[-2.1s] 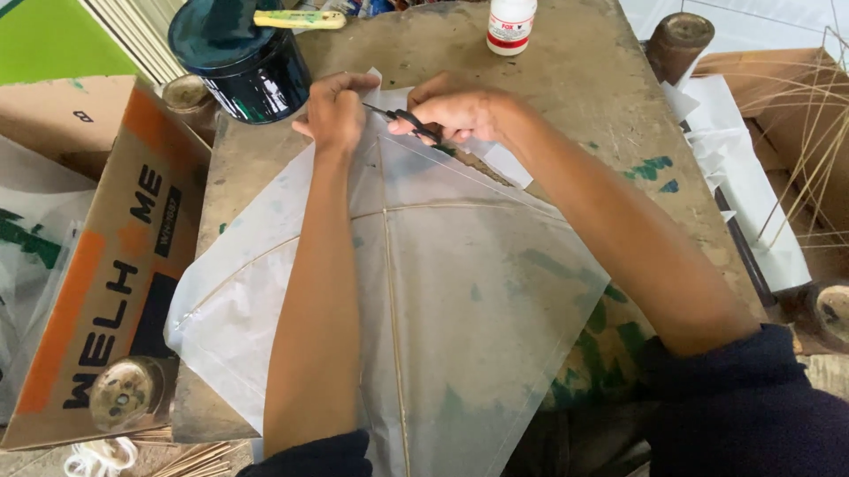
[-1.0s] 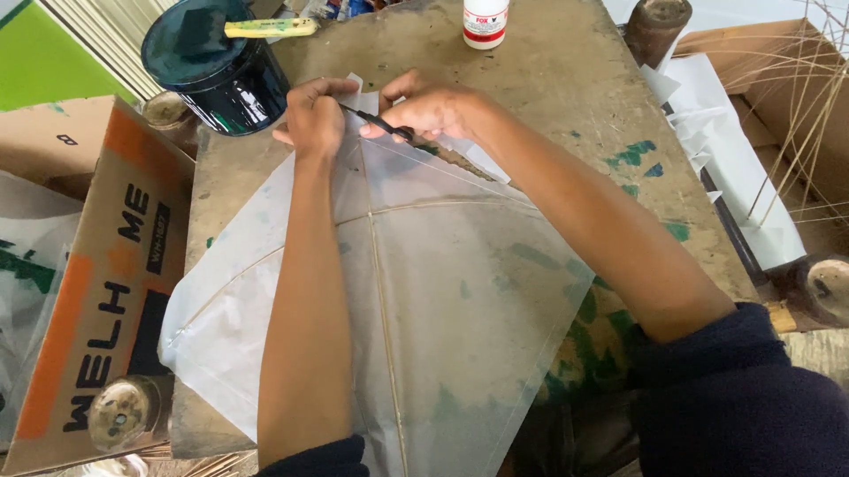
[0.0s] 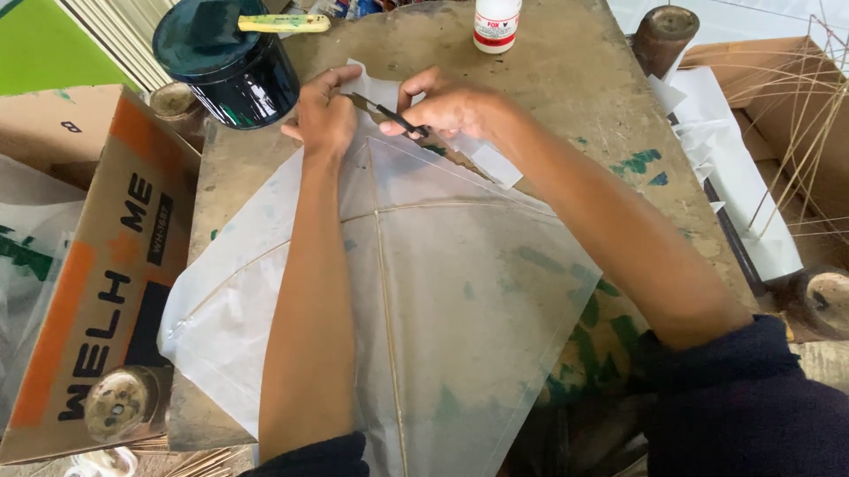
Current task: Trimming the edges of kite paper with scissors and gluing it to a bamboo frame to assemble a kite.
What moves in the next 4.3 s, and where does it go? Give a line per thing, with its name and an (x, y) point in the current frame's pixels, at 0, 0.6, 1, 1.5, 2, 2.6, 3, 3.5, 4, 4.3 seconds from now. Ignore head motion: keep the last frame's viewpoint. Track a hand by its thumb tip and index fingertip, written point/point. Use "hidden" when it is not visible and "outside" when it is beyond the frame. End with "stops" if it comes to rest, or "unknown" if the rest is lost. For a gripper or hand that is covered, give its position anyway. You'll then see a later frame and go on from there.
black-handled scissors: (390, 115) (462, 96) (488, 50) (533, 43) (612, 53) (770, 159) (808, 189) (788, 186) (783, 179) (808, 136)
white paper offcut strip: (472, 150) (440, 122) (473, 125) (510, 122) (561, 96) (723, 191) (742, 218) (735, 214) (679, 176) (717, 188)
left hand: (334, 112)/(364, 70) (372, 76)/(363, 74) (427, 57)/(432, 54) (529, 105)/(504, 81) (586, 53)/(586, 64) (722, 201)/(736, 201) (732, 245)/(720, 244) (720, 256)/(725, 242) (725, 251)/(724, 250) (690, 235)/(694, 227)
right hand: (380, 131)/(410, 122) (439, 97)/(458, 109) (464, 55)/(477, 50) (509, 53)/(518, 31) (583, 62)/(598, 20) (772, 196)/(774, 158) (777, 211)/(788, 200) (759, 188)/(762, 194) (755, 190)/(754, 195) (757, 159)/(800, 151)

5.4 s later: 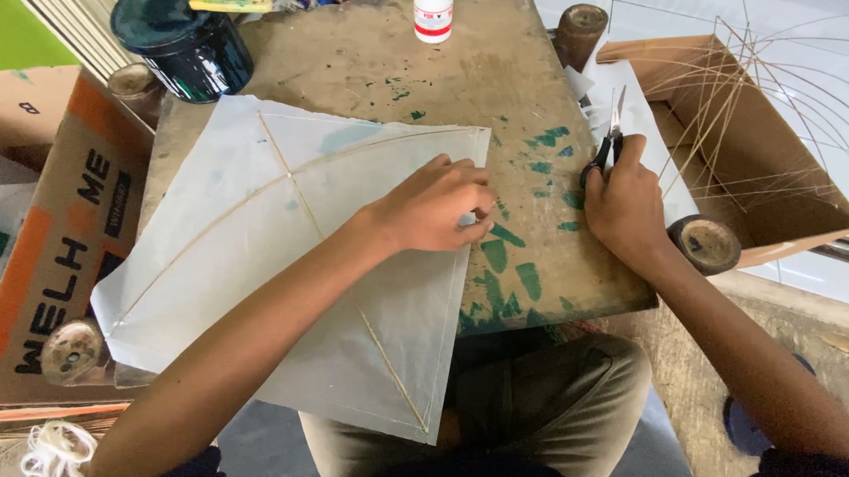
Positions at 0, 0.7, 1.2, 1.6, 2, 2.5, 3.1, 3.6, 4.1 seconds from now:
translucent white kite with bamboo frame: (337, 262) (337, 262) (331, 266) (327, 266) (319, 265) stops
black-handled scissors: (613, 135) (609, 135) (539, 108) (498, 85) (499, 85) (484, 92) stops
left hand: (484, 221)/(472, 225) (476, 197)/(479, 199) (461, 153)/(467, 136) (468, 147)/(475, 135) (471, 147)/(476, 134) (470, 149)/(482, 132) (469, 150)/(479, 137) (466, 154)/(475, 141) (453, 157)/(470, 147)
right hand: (599, 173)/(617, 156) (598, 176)/(617, 153) (522, 146)/(541, 111) (490, 123)/(500, 100) (496, 120)/(509, 95) (486, 132)/(495, 95) (481, 137)/(495, 100) (483, 138)/(494, 104) (481, 141)/(493, 108)

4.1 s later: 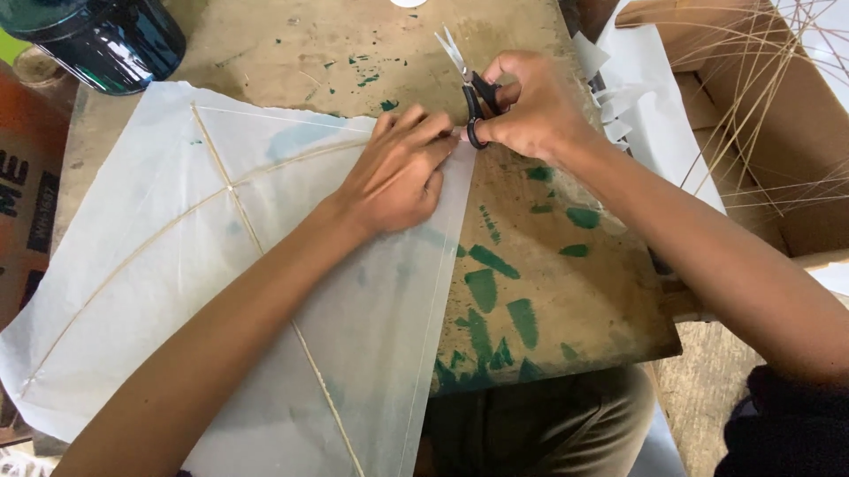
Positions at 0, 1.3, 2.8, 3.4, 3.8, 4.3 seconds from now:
translucent white kite with bamboo frame: (276, 284) (275, 284) (285, 299) (286, 301) (290, 303) (295, 292)
black-handled scissors: (471, 82) (478, 82) (485, 60) (485, 61) (487, 59) (468, 62)
left hand: (427, 165)/(449, 151) (427, 165)/(452, 141) (298, 151)/(298, 157) (270, 151)/(286, 157) (239, 151)/(275, 149) (167, 152)/(213, 158)
right hand: (464, 142)/(480, 99) (460, 135)/(480, 100) (458, 100)/(479, 77) (461, 99)/(481, 75) (464, 98)/(485, 73) (444, 106)/(464, 67)

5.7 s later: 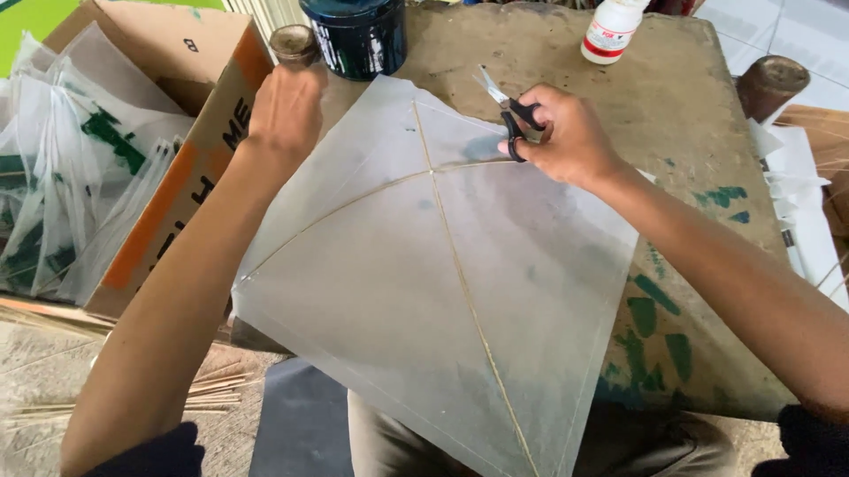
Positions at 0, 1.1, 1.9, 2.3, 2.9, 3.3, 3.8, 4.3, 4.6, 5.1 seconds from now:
black-handled scissors: (509, 107) (524, 104) (547, 113) (548, 115) (578, 119) (609, 131) (610, 134) (612, 134) (614, 132) (661, 134)
left hand: (287, 98)/(307, 102) (358, 128)/(361, 141) (402, 125)/(406, 119) (441, 134)/(444, 134) (476, 154)/(491, 145) (511, 160)/(523, 158) (521, 171)/(521, 161) (506, 161)/(518, 167) (504, 164)/(518, 165) (501, 159)/(511, 178)
right hand: (499, 146)/(519, 115) (528, 143)/(534, 115) (542, 150)/(550, 122) (547, 154)/(554, 127) (574, 159)/(582, 134) (596, 171)/(611, 150) (605, 177)/(617, 146) (610, 177)/(616, 148) (611, 174)/(618, 147) (663, 176)/(668, 141)

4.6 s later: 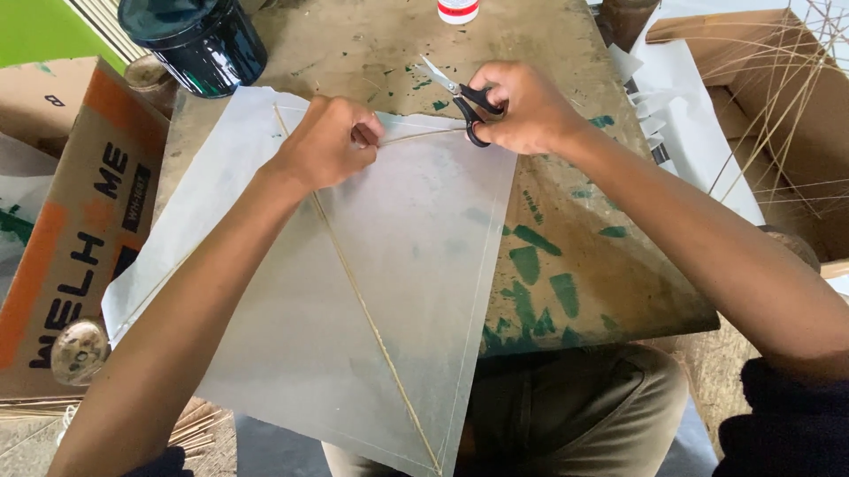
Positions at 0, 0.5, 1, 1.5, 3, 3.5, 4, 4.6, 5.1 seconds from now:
black-handled scissors: (460, 93) (511, 84) (513, 87) (532, 79) (521, 84) (535, 78) (561, 81) (524, 87) (540, 76)
left hand: (367, 150)/(381, 148) (359, 147)/(377, 162) (378, 147)/(383, 153) (489, 148)/(495, 132) (485, 150)/(508, 130) (486, 151)/(505, 133) (482, 150)/(496, 144) (482, 150)/(505, 136) (484, 152)/(502, 126)
right hand: (469, 135)/(470, 107) (523, 125)/(521, 89) (532, 127)/(521, 82) (522, 130)/(534, 95) (509, 127)/(526, 99) (533, 123)/(541, 88) (558, 128)/(571, 81) (528, 126)/(523, 104) (525, 120)/(532, 94)

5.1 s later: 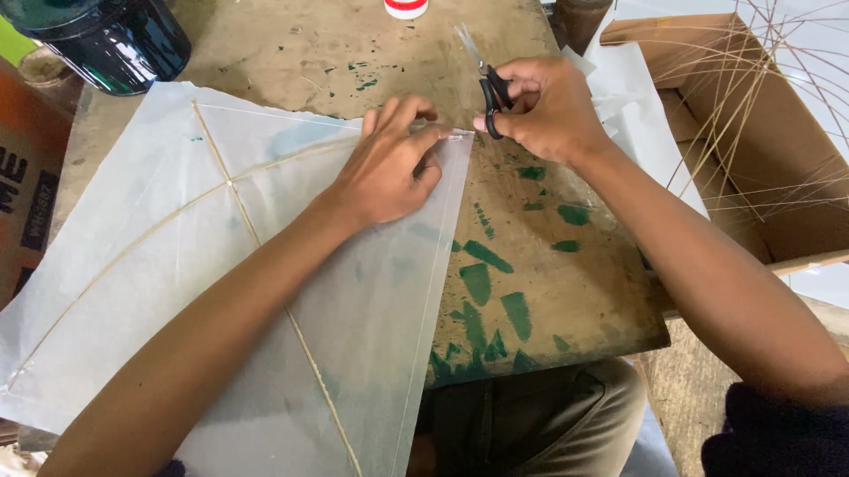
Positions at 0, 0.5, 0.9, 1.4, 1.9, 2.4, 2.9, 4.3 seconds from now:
black-handled scissors: (488, 78) (500, 78) (500, 80) (505, 76) (506, 80) (495, 88) hidden (485, 91)
white glue bottle with red label: (406, 8) (406, 8) (406, 8) (406, 8) (406, 8) (406, 8) (406, 8) outside
left hand: (431, 160)/(450, 132) (425, 138)/(440, 118) (428, 136)/(421, 125) (408, 138)/(421, 123) (404, 140)/(420, 130) (410, 130)/(422, 115) (413, 103)/(416, 88) outside
right hand: (473, 125)/(480, 97) (479, 124)/(493, 112) (484, 127)/(492, 118) (485, 123)/(498, 113) (499, 126)/(498, 107) (492, 124)/(510, 91) (435, 125)/(436, 77) outside

